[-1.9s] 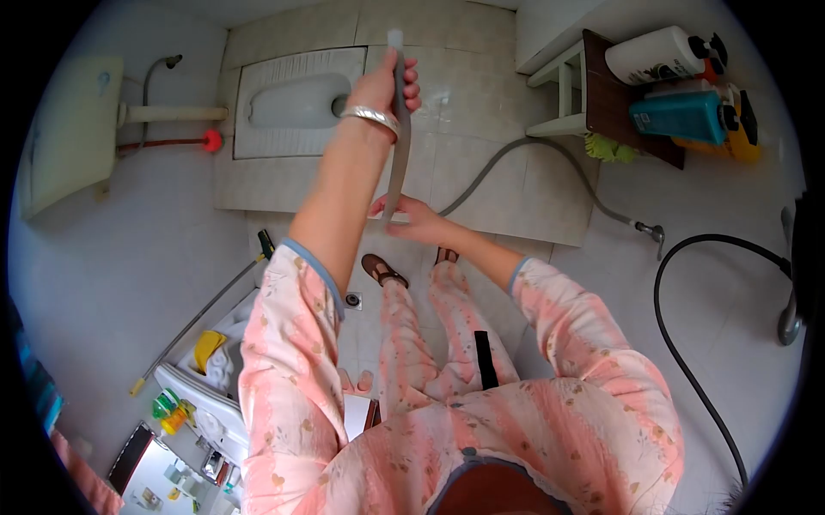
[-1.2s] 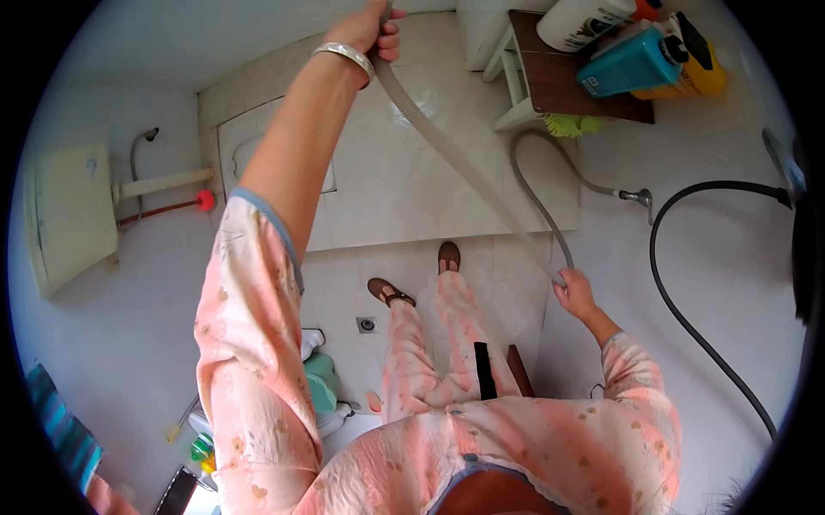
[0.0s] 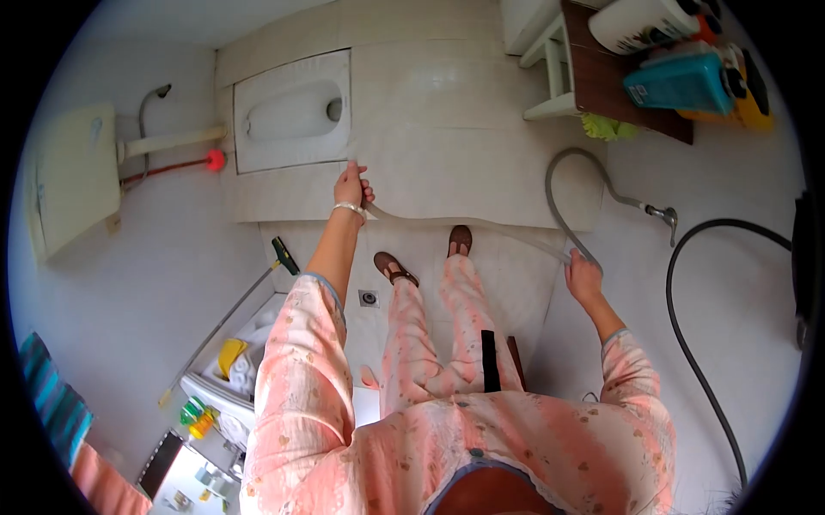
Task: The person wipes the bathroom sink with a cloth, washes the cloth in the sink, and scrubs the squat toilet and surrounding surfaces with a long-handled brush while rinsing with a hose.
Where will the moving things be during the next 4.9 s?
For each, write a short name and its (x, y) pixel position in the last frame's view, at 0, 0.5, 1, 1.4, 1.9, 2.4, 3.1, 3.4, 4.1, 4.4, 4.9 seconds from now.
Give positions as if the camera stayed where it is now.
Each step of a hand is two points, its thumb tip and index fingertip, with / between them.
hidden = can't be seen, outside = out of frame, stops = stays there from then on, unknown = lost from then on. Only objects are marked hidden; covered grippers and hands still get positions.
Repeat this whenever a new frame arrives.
gray corrugated water hose: (541, 246) (449, 184) (370, 259) (240, 257) (196, 245) (208, 237) (249, 198) (262, 196) (280, 188) (287, 176) (308, 168)
long-handled toilet brush with red head: (173, 167) (173, 167) (173, 167) (173, 167) (171, 169) (175, 181) (268, 167) (353, 181) (372, 141) (376, 189) (423, 173)
left hand: (353, 160)/(366, 169) (255, 234)/(272, 231) (227, 236)/(242, 224) (168, 239)/(179, 227) (171, 241)/(180, 233) (180, 235)/(191, 232) (196, 213)/(207, 215) (204, 205)/(214, 207) (215, 198)/(222, 201) (220, 183)/(227, 185) (224, 176)/(233, 179)
right hand: (569, 268)/(575, 256) (507, 185)/(506, 173) (459, 225)/(460, 214) (272, 206)/(279, 201) (145, 186)/(152, 176) (155, 193)/(157, 194) (273, 195)/(274, 184) (354, 223)/(354, 205) (367, 189)/(377, 177) (368, 226)/(377, 211) (413, 214)/(423, 202)

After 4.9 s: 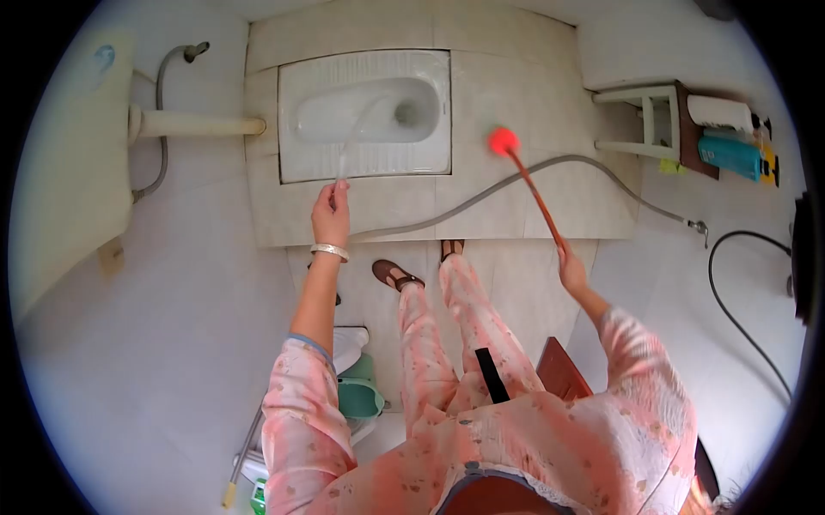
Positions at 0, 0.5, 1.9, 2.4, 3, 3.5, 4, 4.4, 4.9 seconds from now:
gray corrugated water hose: (496, 187) (489, 188) (414, 189) (408, 190) (416, 187) (414, 196) (419, 198) (412, 202) (406, 201)
long-handled toilet brush with red head: (536, 194) (468, 103) (407, 106) (393, 81) (377, 71) (457, 167) (465, 152) (456, 157) (446, 152)
left hand: (341, 183)/(344, 189) (310, 168)/(324, 179) (264, 163)/(280, 174) (281, 169)/(294, 178) (305, 153)/(311, 165) (292, 170)/(298, 180) (271, 177)/(283, 189) (263, 182)/(276, 195) (251, 186)/(267, 196)
right hand: (555, 236)/(558, 224) (500, 138)/(499, 132) (439, 114)/(441, 109) (406, 76)/(416, 73) (385, 60)/(390, 57) (465, 187)/(473, 190) (469, 168)/(477, 174) (454, 170)/(465, 177) (454, 171)/(461, 169)

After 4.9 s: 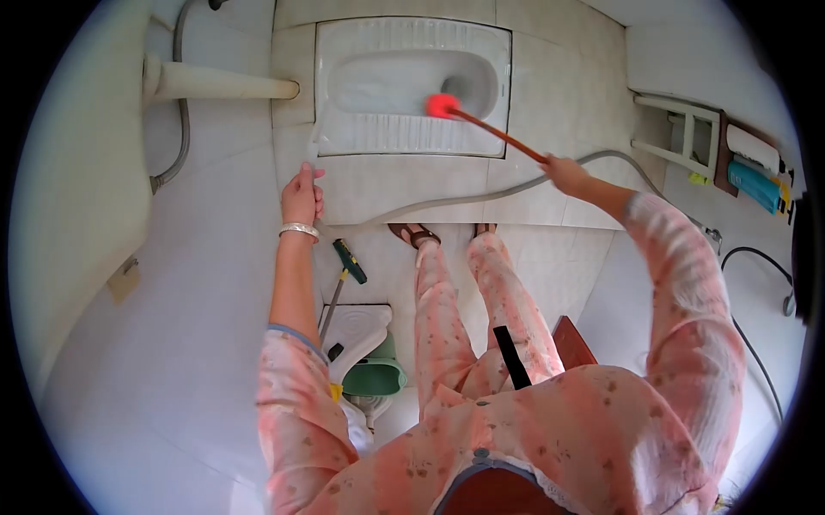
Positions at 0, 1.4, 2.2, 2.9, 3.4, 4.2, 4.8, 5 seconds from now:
gray corrugated water hose: (496, 194) (510, 186) (505, 192) (492, 190) (489, 191) (496, 190) (502, 189) (514, 184)
long-handled toilet brush with red head: (503, 135) (490, 92) (405, 138) (392, 143) (390, 193) (388, 173) (383, 125) (406, 96)
left hand: (308, 162)/(324, 175) (337, 151)/(351, 165) (318, 187)/(331, 190) (299, 175)/(314, 176) (305, 173)/(321, 176) unknown
right hand: (528, 162)/(532, 160) (524, 117)/(535, 120) (457, 187)/(455, 165) (429, 208)/(431, 186) (430, 234)/(430, 217) (433, 220)/(433, 202) (425, 175)/(428, 157) (442, 158)/(441, 129)

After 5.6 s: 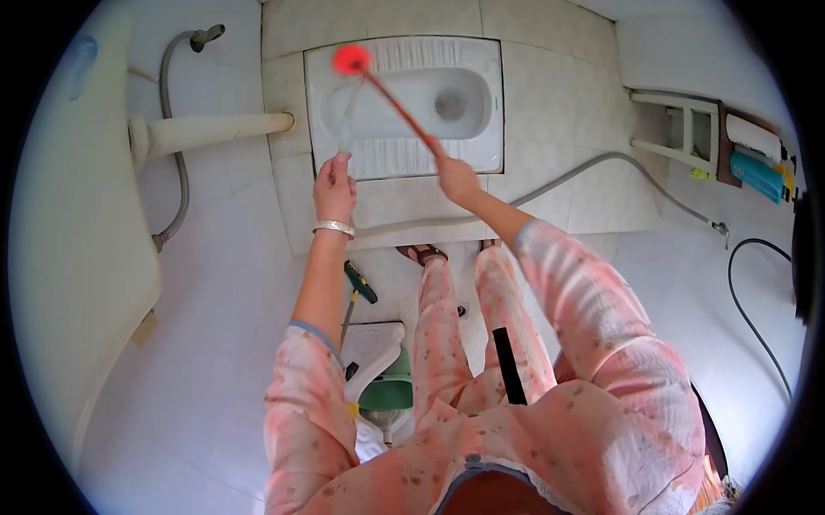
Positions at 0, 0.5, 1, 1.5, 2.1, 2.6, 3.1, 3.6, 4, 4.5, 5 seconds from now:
gray corrugated water hose: (526, 198) (523, 203) (523, 206) (515, 206) (509, 206) (516, 205) (519, 205) (520, 206) (509, 212) (525, 208) (535, 211)
long-handled toilet brush with red head: (401, 111) (531, 83) (517, 161) (505, 143) (488, 145) (481, 109) (475, 123) (489, 119) (482, 134) (476, 144) (498, 149)
left hand: (341, 154)/(352, 158) (341, 149)/(353, 155) (367, 161)/(372, 169) (381, 179)/(381, 182) (384, 182)/(383, 187) (390, 179)/(393, 182) (395, 179)/(398, 181) (396, 193)/(396, 197) (386, 197)/(389, 200) (398, 194)/(400, 197) (388, 194)/(393, 199)
right hand: (447, 163)/(443, 134) (555, 140)/(556, 123) (541, 196)/(535, 181) (529, 161)/(520, 147) (518, 170)/(512, 157) (498, 97)/(505, 97) (488, 131)/(489, 135) (528, 132)/(507, 118) (520, 150)/(506, 132) (495, 169)/(490, 150) (515, 176)/(509, 159)

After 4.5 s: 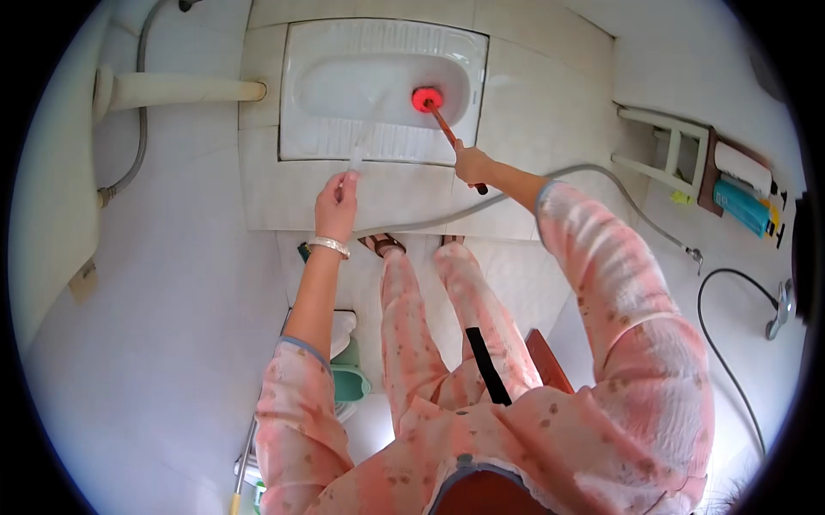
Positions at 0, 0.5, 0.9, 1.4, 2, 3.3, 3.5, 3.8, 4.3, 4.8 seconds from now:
gray corrugated water hose: (490, 202) (501, 207) (540, 198) (580, 196) (651, 219) (685, 203) (684, 203) (676, 209) (671, 203) (644, 174)
long-handled toilet brush with red head: (449, 133) (470, 140) (571, 193) (598, 164) (629, 149) (627, 137) (627, 169) (650, 177) (650, 145) (627, 116)
left hand: (355, 172)/(358, 177) (345, 171)/(350, 178) (366, 164)/(372, 175) (462, 142)/(456, 149) (667, 102)/(655, 110) (729, 127)/(717, 125) (737, 132)/(726, 128) (736, 124)/(725, 121) (733, 109)/(720, 103) (693, 35)/(675, 32)
right hand: (464, 161)/(462, 142) (485, 170)/(480, 152) (568, 261)/(580, 235) (584, 215)/(598, 195) (607, 176)/(615, 160) (617, 165)/(627, 153) (619, 202)/(628, 188) (643, 206)/(645, 192) (646, 162)/(645, 153) (616, 143)/(622, 129)

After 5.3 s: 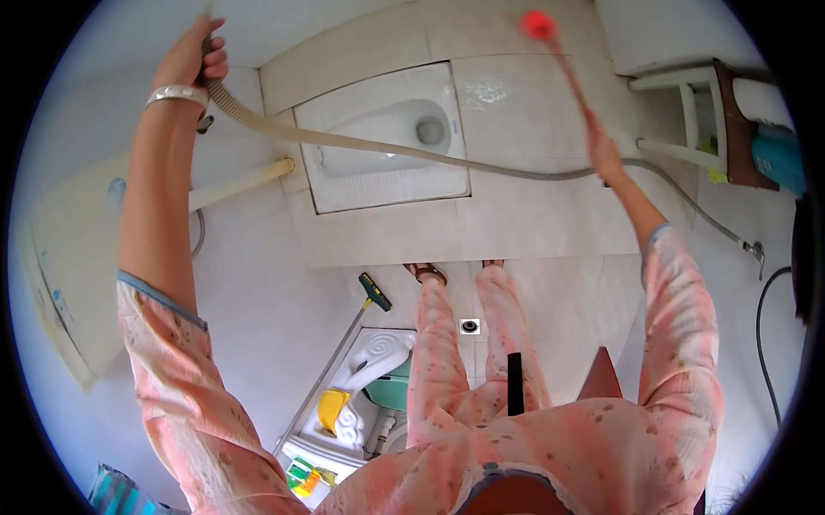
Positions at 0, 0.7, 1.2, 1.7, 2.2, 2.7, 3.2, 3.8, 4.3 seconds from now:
gray corrugated water hose: (464, 164) (389, 164) (319, 225) (266, 253) (268, 242) (256, 239) (257, 235) (306, 250) (336, 247)
long-handled toilet brush with red head: (572, 85) (495, 93) (246, 208) (231, 163) (237, 137) (239, 161) (245, 144) (270, 183) (290, 215)
left hand: (212, 16)/(223, 24) (187, 213)/(197, 210) (204, 266)/(214, 259) (198, 248)/(208, 239) (198, 238)/(209, 231) (189, 239)/(199, 230) (192, 239)/(201, 232) (220, 276)/(229, 271) (226, 302)/(234, 293)
right hand: (581, 132)/(583, 110) (515, 137)/(519, 112) (261, 226)/(264, 214) (242, 185)/(246, 173) (247, 157)/(248, 140) (251, 183)/(250, 165) (258, 166)/(258, 147) (281, 201)/(277, 179) (311, 248)/(308, 226)

